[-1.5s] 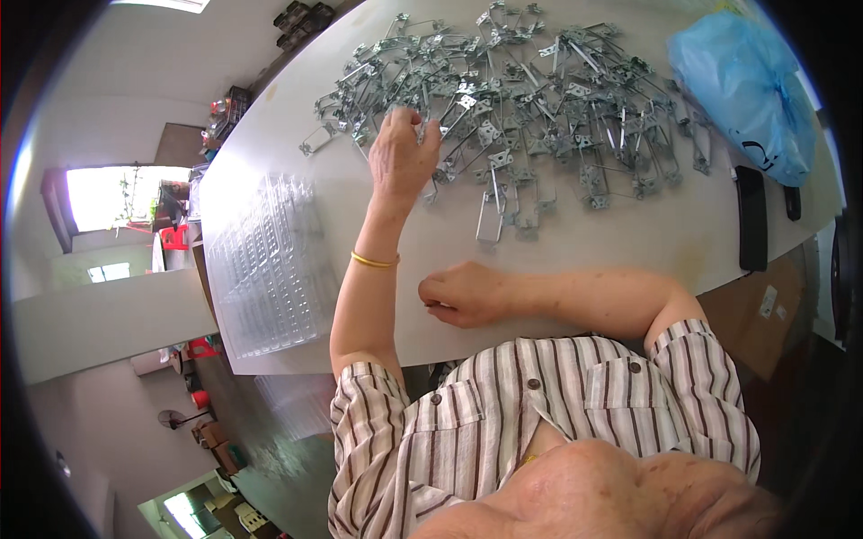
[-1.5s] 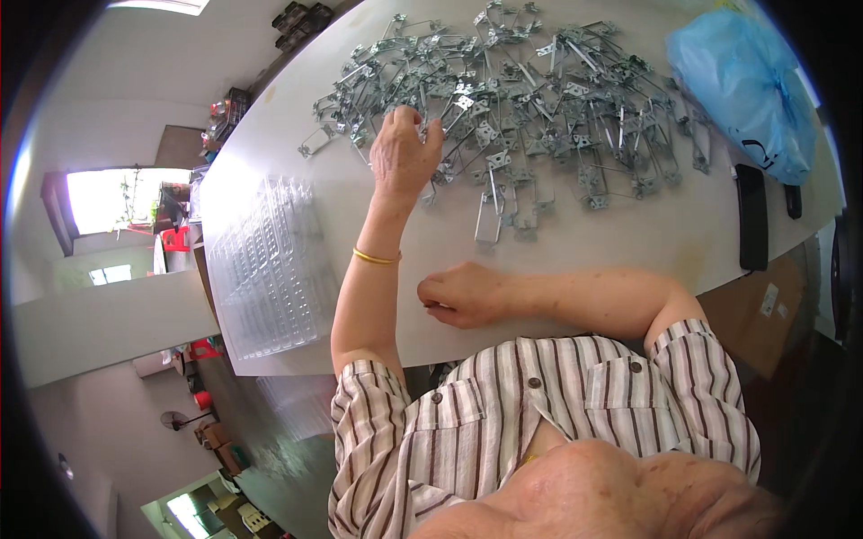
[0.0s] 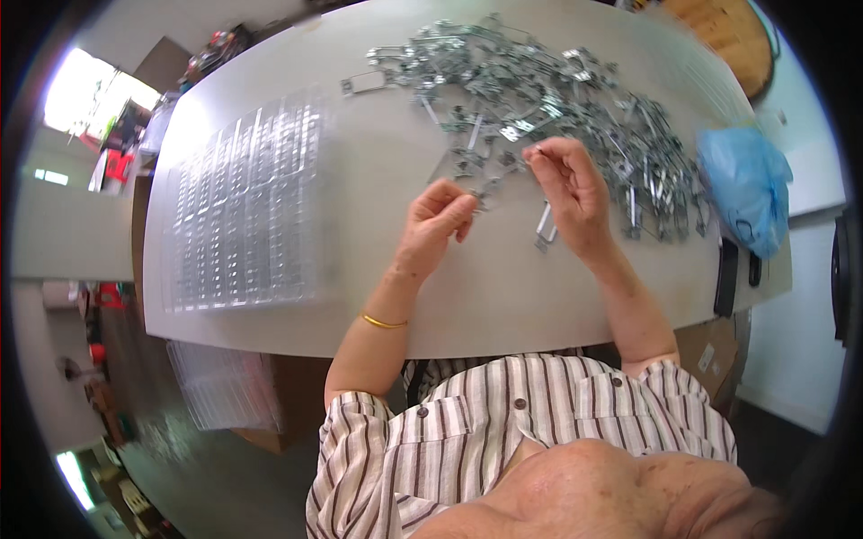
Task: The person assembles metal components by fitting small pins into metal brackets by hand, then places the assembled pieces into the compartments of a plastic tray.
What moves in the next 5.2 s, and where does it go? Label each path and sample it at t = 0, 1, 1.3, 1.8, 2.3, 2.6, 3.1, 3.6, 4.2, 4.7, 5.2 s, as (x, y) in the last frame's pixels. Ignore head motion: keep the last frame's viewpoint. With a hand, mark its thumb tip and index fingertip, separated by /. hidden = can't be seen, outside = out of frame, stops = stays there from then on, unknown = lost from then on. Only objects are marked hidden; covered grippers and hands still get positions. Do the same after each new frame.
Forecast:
rectangular metal bracket: (494, 182) (509, 221) (499, 232) (485, 221) (479, 218) (479, 214) (481, 209) (481, 211) (480, 213) (481, 215) (488, 224)
small metal pin: hidden hidden hidden (541, 186) (514, 195) (508, 201) (510, 200) (506, 205) stops
left hand: (465, 193)/(463, 205) (470, 206)/(482, 208) (484, 211)/(501, 232) (475, 208)/(486, 236) (475, 208)/(484, 207) (477, 209)/(484, 202) (481, 212)/(483, 196) (481, 213)/(482, 198) (478, 212)/(484, 202) (477, 211)/(484, 209) (492, 229)/(491, 214)
right hand: (536, 161)/(537, 155) (547, 195)/(548, 183) (523, 210)/(527, 198) (535, 199)/(534, 187) (523, 209)/(517, 191) (520, 212)/(518, 195) (522, 215)/(518, 194) (521, 220)/(516, 194) stops

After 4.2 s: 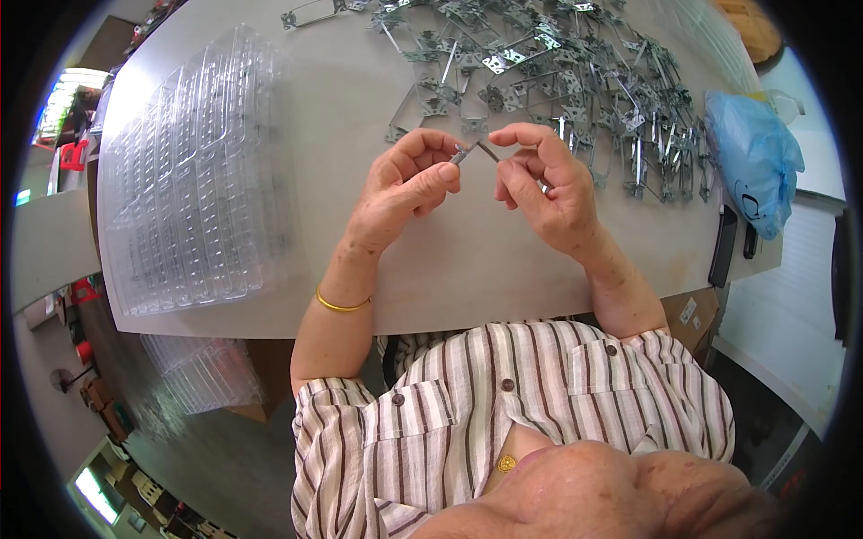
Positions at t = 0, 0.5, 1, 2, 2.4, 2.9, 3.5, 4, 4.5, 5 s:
rectangular metal bracket: (453, 160) (454, 163) (463, 174) (438, 174) (439, 175) (463, 175) (480, 208) (449, 180) (450, 181) (469, 192)
small metal pin: (488, 152) (488, 154) (482, 152) (497, 142) (483, 152) (482, 155) (506, 189) (516, 180) (489, 155) (467, 163)
left hand: (451, 161)/(457, 145) (450, 160)/(457, 154) (468, 181)/(466, 161) (430, 152)/(462, 153) (433, 151)/(459, 152) (458, 174)/(468, 165) (485, 212)/(487, 197) (441, 156)/(471, 161) (446, 159)/(473, 165) (472, 204)/(488, 180)
right hand: (511, 168)/(500, 139) (509, 168)/(499, 141) (503, 167)/(493, 143) (505, 158)/(503, 154) (496, 170)/(493, 161) (498, 167)/(490, 150) (497, 163)/(498, 177) (523, 150)/(527, 147) (513, 163)/(529, 149) (492, 175)/(507, 167)

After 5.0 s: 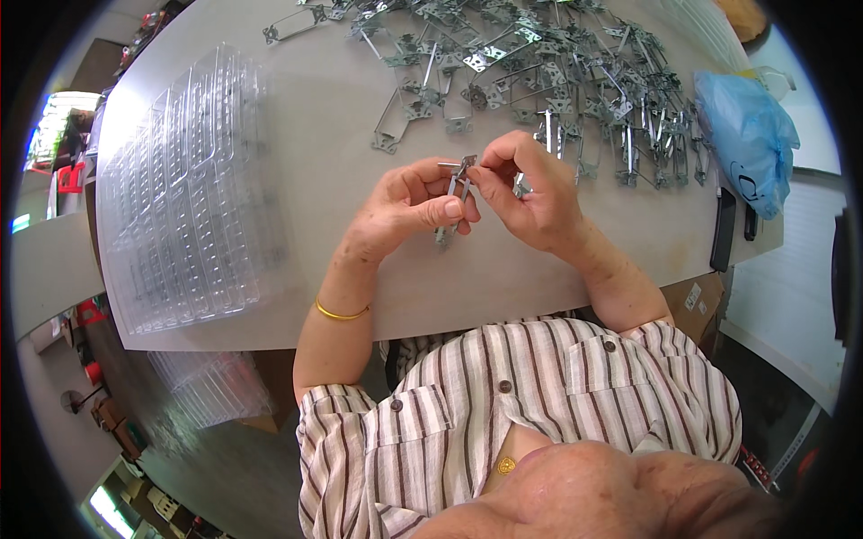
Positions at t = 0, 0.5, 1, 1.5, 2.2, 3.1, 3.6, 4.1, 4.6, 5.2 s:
rectangular metal bracket: (457, 193) (418, 157) (434, 160) (454, 184) (446, 169) (460, 173) (478, 205) (436, 158) (447, 162) (466, 193)
small metal pin: (453, 164) (483, 132) (470, 144) (474, 159) (482, 139) (478, 150) (478, 144) (478, 138) (480, 140) (486, 149)
left hand: (460, 205)/(476, 179) (420, 167)/(427, 124) (436, 179)/(425, 126) (421, 154)/(445, 183) (436, 166)/(435, 190) (463, 191)/(453, 179) (474, 229)/(471, 211) (418, 156)/(433, 168) (436, 173)/(447, 182) (460, 204)/(465, 210)
right hand: (479, 174)/(493, 165) (508, 136)/(507, 135) (492, 144)/(496, 143) (497, 167)/(507, 154) (502, 152)/(519, 148) (493, 158)/(484, 157) (503, 145)/(512, 146) (496, 154)/(493, 148) (496, 152)/(497, 150) (498, 149)/(492, 169)

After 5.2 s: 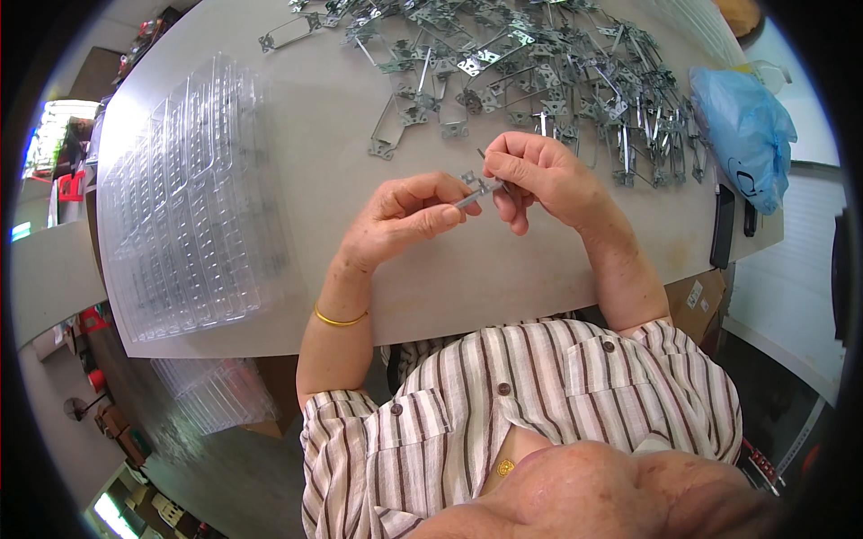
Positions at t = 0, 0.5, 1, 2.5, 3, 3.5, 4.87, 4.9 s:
rectangular metal bracket: (462, 198) (435, 165) (449, 175) (431, 142) (394, 184) (370, 206) (116, 291) (119, 289)
small metal pin: (481, 154) (470, 150) (468, 152) (451, 117) (420, 138) (420, 143) (425, 192) (427, 194)
left hand: (457, 209)/(462, 214) (423, 168)/(437, 178) (446, 186)/(453, 190) (433, 156)/(417, 143) (387, 206)/(392, 194) (347, 235)/(346, 222) (110, 304)/(114, 309) (111, 304)/(115, 309)
right hand: (494, 154)/(489, 173) (489, 156)/(486, 158) (487, 163)/(483, 170) (460, 130)/(465, 129) (433, 155)/(439, 146) (432, 159)/(437, 155) (439, 197)/(442, 191) (439, 202)/(442, 195)

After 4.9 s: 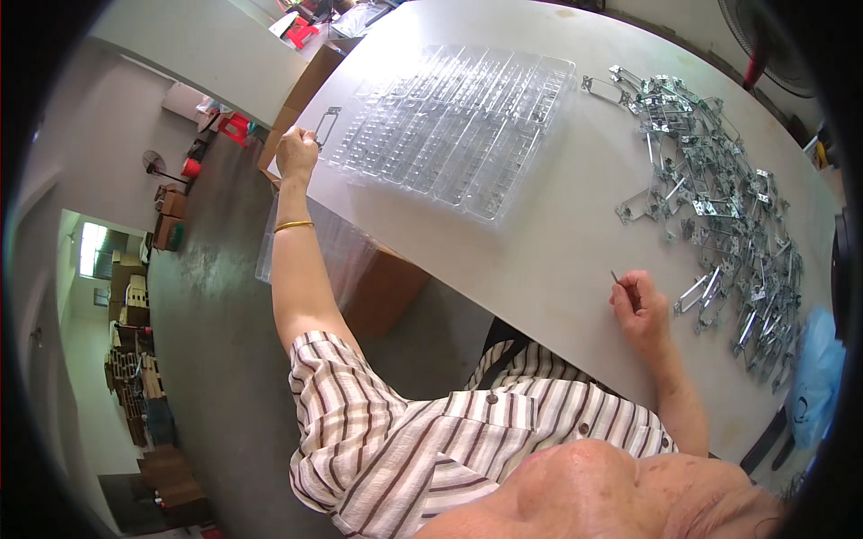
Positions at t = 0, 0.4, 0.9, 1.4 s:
rectangular metal bracket: (326, 128) (340, 128) (348, 136) hidden
left hand: (310, 129)/(307, 135) (323, 130)/(320, 133) (331, 138)/(326, 142) (379, 95)/(379, 93)

